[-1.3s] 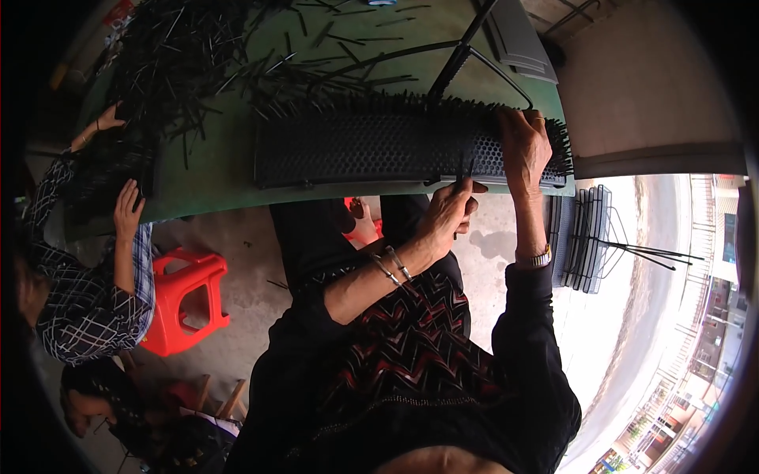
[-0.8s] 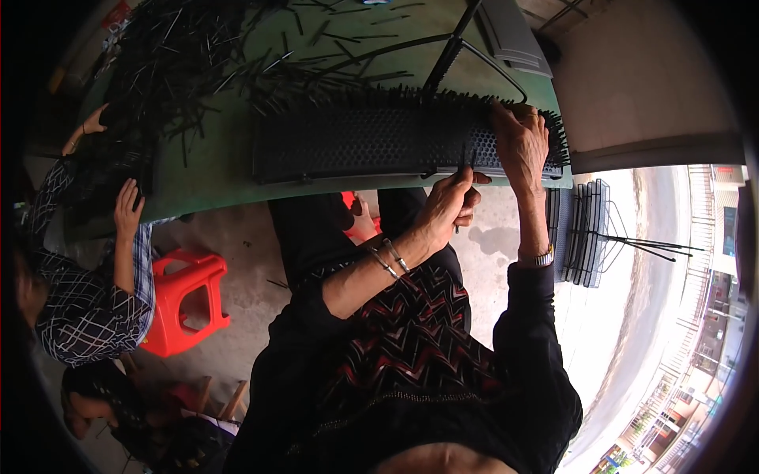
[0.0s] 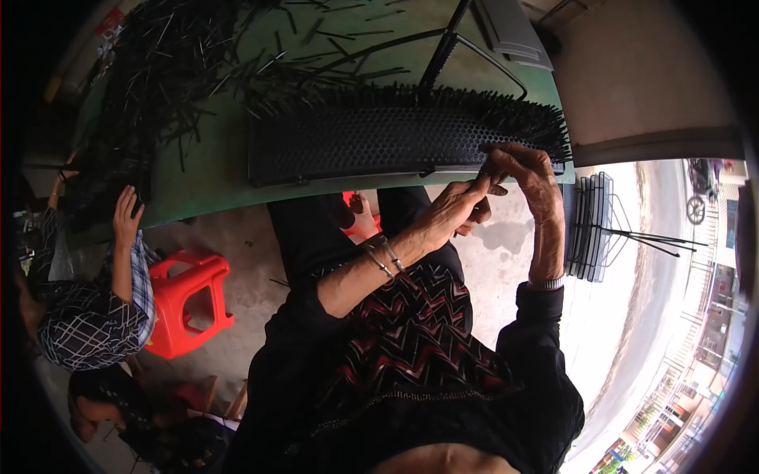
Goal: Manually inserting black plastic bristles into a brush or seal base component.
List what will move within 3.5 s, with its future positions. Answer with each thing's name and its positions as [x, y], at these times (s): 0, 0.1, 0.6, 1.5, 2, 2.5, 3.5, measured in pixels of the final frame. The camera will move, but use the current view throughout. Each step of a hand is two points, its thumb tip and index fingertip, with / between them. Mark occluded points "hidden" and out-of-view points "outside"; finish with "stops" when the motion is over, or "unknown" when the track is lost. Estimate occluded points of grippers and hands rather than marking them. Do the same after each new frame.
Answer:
black plastic bristle: [482, 174] [483, 175] [468, 173] [469, 174] [478, 181] [539, 170] hidden
left hand: [487, 172]/[503, 198] [489, 173]/[503, 198] [475, 177]/[486, 197] [479, 183]/[491, 199] [486, 192]/[496, 210] [490, 201]/[494, 206] [316, 155]/[333, 148]
right hand: [496, 153]/[487, 154] [499, 153]/[490, 155] [528, 119]/[527, 111] [508, 117]/[506, 103] [495, 163]/[496, 153] [559, 157]/[555, 154] [516, 154]/[511, 166]

